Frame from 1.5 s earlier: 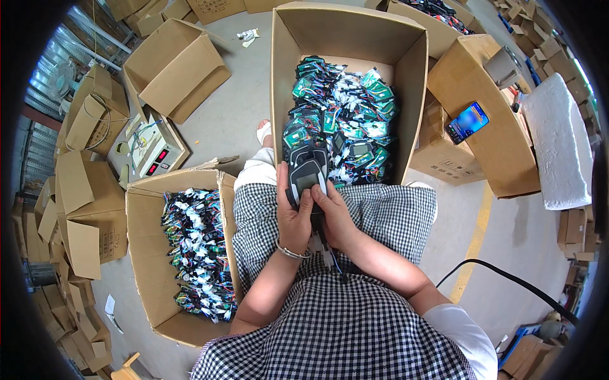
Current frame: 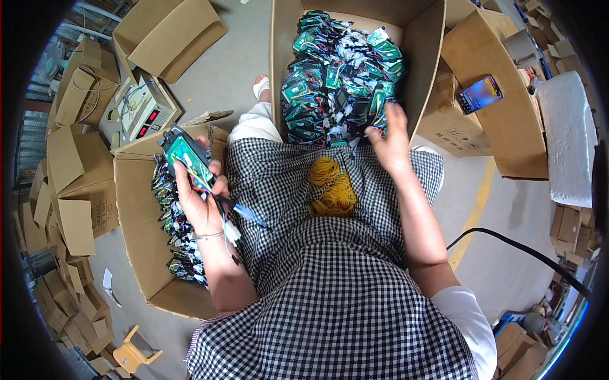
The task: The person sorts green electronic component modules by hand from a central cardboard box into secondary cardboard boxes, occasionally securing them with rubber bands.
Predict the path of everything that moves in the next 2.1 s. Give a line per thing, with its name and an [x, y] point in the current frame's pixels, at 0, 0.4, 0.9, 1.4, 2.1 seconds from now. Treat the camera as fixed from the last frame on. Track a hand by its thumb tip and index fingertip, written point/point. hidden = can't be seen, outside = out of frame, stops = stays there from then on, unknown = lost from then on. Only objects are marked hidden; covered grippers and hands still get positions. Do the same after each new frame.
stack of black and green electronic modules with wires: [187, 159] [262, 198] [264, 174] [295, 178] [273, 177]
yellow rubber band: hidden hidden [324, 172] [319, 182] [336, 182]
left hand: [176, 163]/[195, 141] [253, 200]/[264, 192] [266, 184]/[276, 177] [290, 188]/[299, 181] [258, 182]/[289, 183]
right hand: [367, 131]/[381, 107] [332, 167]/[327, 160] [326, 173]/[325, 171] [322, 176]/[321, 171] [385, 192]/[349, 174]

